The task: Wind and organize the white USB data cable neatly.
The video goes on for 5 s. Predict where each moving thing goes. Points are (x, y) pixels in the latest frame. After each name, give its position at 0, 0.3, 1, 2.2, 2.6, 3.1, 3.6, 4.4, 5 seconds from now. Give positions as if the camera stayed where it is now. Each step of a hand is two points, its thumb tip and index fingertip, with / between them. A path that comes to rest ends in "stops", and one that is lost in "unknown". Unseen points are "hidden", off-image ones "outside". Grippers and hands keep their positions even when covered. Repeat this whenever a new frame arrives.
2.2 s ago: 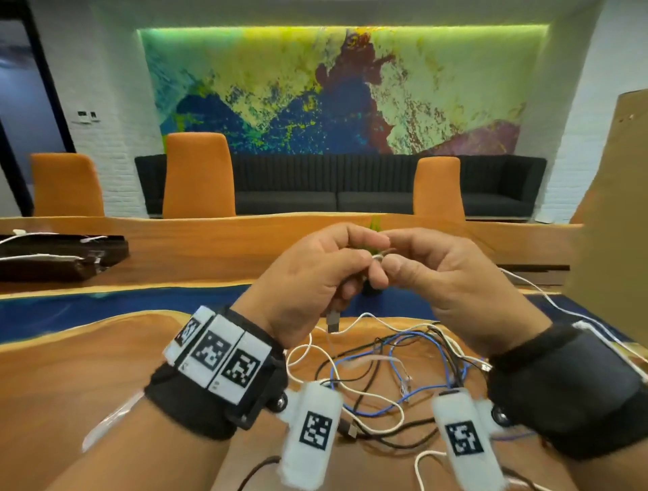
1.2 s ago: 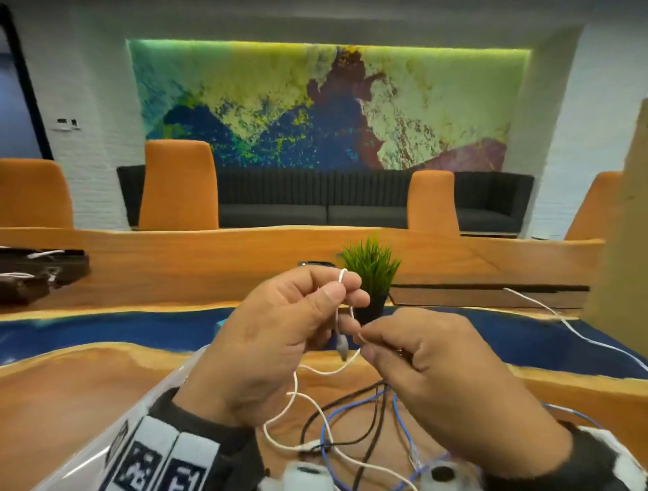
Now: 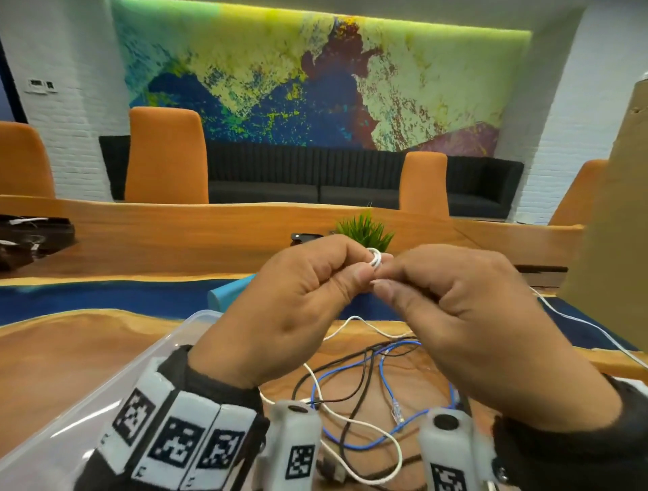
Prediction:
short white USB data cable: (374, 259) (376, 282) (367, 261) (323, 244) (318, 226) (351, 254) (349, 275) (366, 285) (349, 298)
left hand: (371, 267)/(381, 276) (380, 303)/(387, 302) (347, 251)/(368, 264) (300, 233)/(309, 232) (301, 234)/(304, 223) (343, 251)/(345, 255) (341, 266)/(346, 271) (358, 267)/(357, 211) (347, 278)/(361, 277)
right hand: (378, 285)/(369, 295) (417, 245)/(406, 248) (418, 246)/(400, 245) (411, 265)/(406, 273) (397, 276)/(381, 278) (357, 297)/(353, 305) (382, 273)/(377, 274) (368, 296)/(370, 297) (372, 281)/(363, 294)

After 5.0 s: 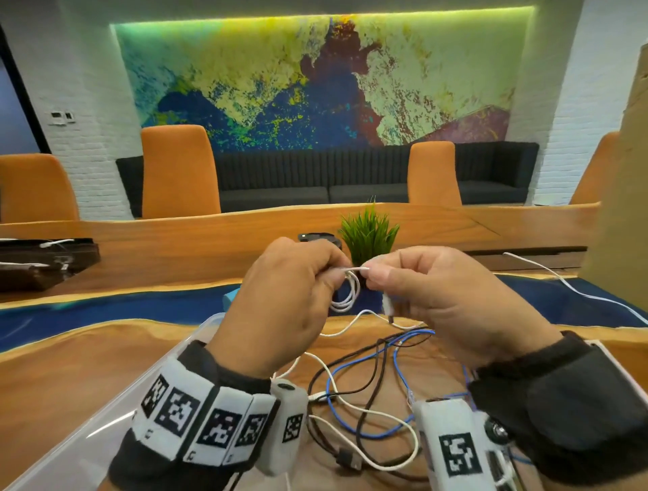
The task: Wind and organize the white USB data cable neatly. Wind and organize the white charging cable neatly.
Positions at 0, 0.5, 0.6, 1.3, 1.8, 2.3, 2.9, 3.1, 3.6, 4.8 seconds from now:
short white USB data cable: (347, 289) (361, 285) (365, 283) (362, 290) (362, 302) (423, 275) (640, 411) outside stops
long white charging cable: (330, 383) (330, 383) (330, 383) (330, 383) (330, 383) (330, 383) (330, 383) (330, 383) (330, 383) (374, 147)
left hand: (345, 270)/(358, 268) (349, 267)/(361, 264) (351, 264)/(364, 264) (355, 286)/(377, 271) (363, 277)/(373, 298) (412, 270)/(394, 283) (367, 278)/(361, 282) (345, 266)/(341, 271) (310, 249)/(311, 258) (318, 268)/(337, 274)
right hand: (367, 270)/(361, 284) (373, 267)/(363, 270) (372, 273)/(357, 275) (374, 268)/(373, 255) (373, 270)/(361, 268) (437, 263)/(435, 258) outside (628, 373)/(635, 375) (393, 477)/(385, 444) outside

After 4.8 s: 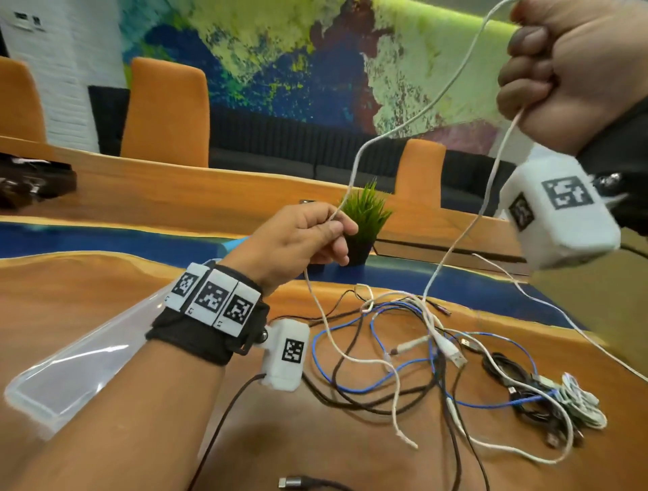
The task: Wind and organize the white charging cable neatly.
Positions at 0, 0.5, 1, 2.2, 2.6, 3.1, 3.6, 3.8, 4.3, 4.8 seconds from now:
long white charging cable: (405, 127) hidden hidden hidden (376, 237) (370, 195) (367, 243) (377, 242) (360, 226) (350, 201)

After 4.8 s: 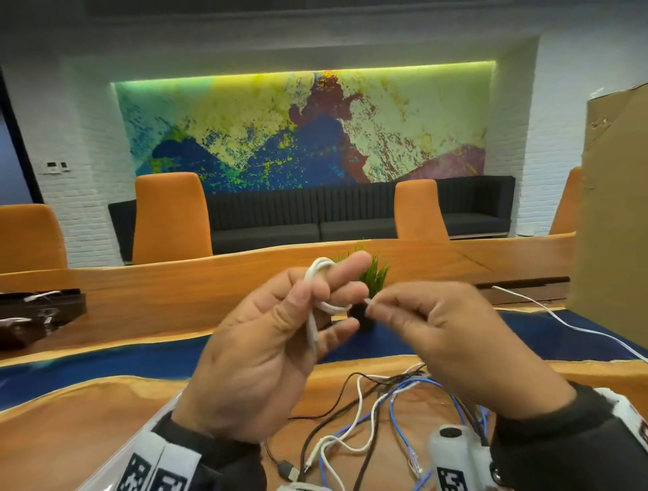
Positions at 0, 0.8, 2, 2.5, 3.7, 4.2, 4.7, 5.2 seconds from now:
long white charging cable: (320, 289) (318, 286) (317, 295) (353, 339) (305, 302) (352, 324) (368, 342) (345, 307)
left hand: (316, 289)/(337, 303) (315, 288)/(346, 311) (315, 299)/(334, 300) (340, 304)/(346, 326) (290, 310)/(287, 303) (334, 331)/(332, 316) (350, 339)/(347, 328) (323, 305)/(322, 295)
right hand: (373, 310)/(364, 319) (345, 353)/(348, 370) (344, 367)/(335, 384) (346, 317)/(329, 302) (389, 312)/(378, 321) (395, 283)/(386, 287) (393, 289)/(386, 286) (354, 300)/(335, 328)

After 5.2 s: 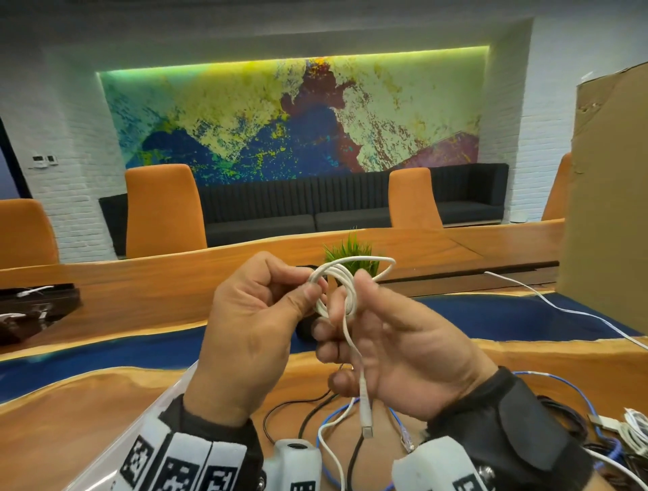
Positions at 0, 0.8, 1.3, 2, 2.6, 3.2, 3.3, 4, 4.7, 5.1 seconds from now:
long white charging cable: (336, 291) (315, 310) (305, 296) (336, 302) (341, 291) (348, 305) (350, 306) (330, 286) (341, 296) (308, 280)
left hand: (315, 290)/(314, 280) (304, 305)/(315, 303) (291, 297)/(303, 303) (322, 307)/(337, 307) (318, 303)/(338, 299) (334, 315)/(347, 312) (332, 318)/(350, 312) (316, 291)/(331, 285) (322, 285)/(344, 285) (295, 276)/(312, 270)
right hand: (345, 283)/(327, 312) (408, 245)/(398, 246) (391, 307)/(392, 317) (375, 271)/(362, 275) (356, 290)/(330, 292) (378, 281)/(369, 275) (382, 280)/(375, 275) (358, 292)/(343, 290) (361, 335)/(324, 302) (334, 332)/(322, 301)

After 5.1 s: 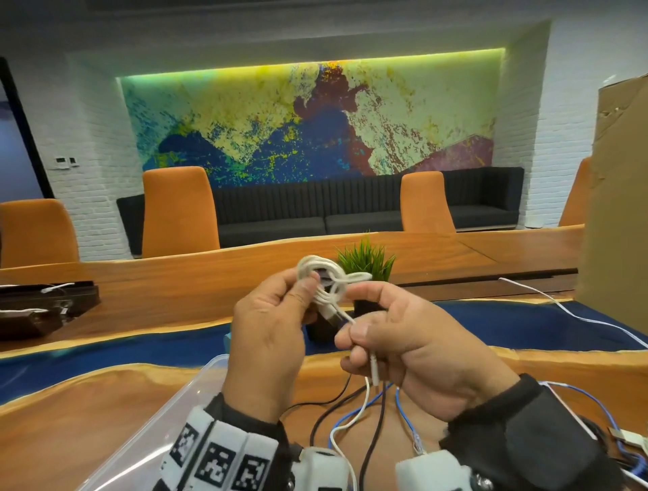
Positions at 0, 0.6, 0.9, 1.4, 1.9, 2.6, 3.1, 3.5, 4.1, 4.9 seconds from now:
long white charging cable: (324, 283) (350, 314) (334, 303) (335, 309) (362, 318) (365, 334) (361, 328) (364, 324) (350, 327) (366, 328)
left hand: (312, 279)/(329, 274) (348, 301)/(365, 318) (329, 294)/(341, 308) (333, 297)/(342, 289) (356, 316)/(362, 294) (359, 322)/(371, 315) (351, 309)/(362, 300) (351, 309)/(360, 303) (337, 309)/(356, 304) (355, 308)/(375, 310)
right hand: (350, 335)/(338, 304) (358, 334)/(343, 337) (371, 311)/(357, 311) (346, 314)/(338, 306) (373, 298)/(372, 314) (367, 309)/(355, 316) (366, 312)/(352, 320) (352, 334)/(349, 336) (365, 316)/(356, 321) (380, 317)/(372, 316)

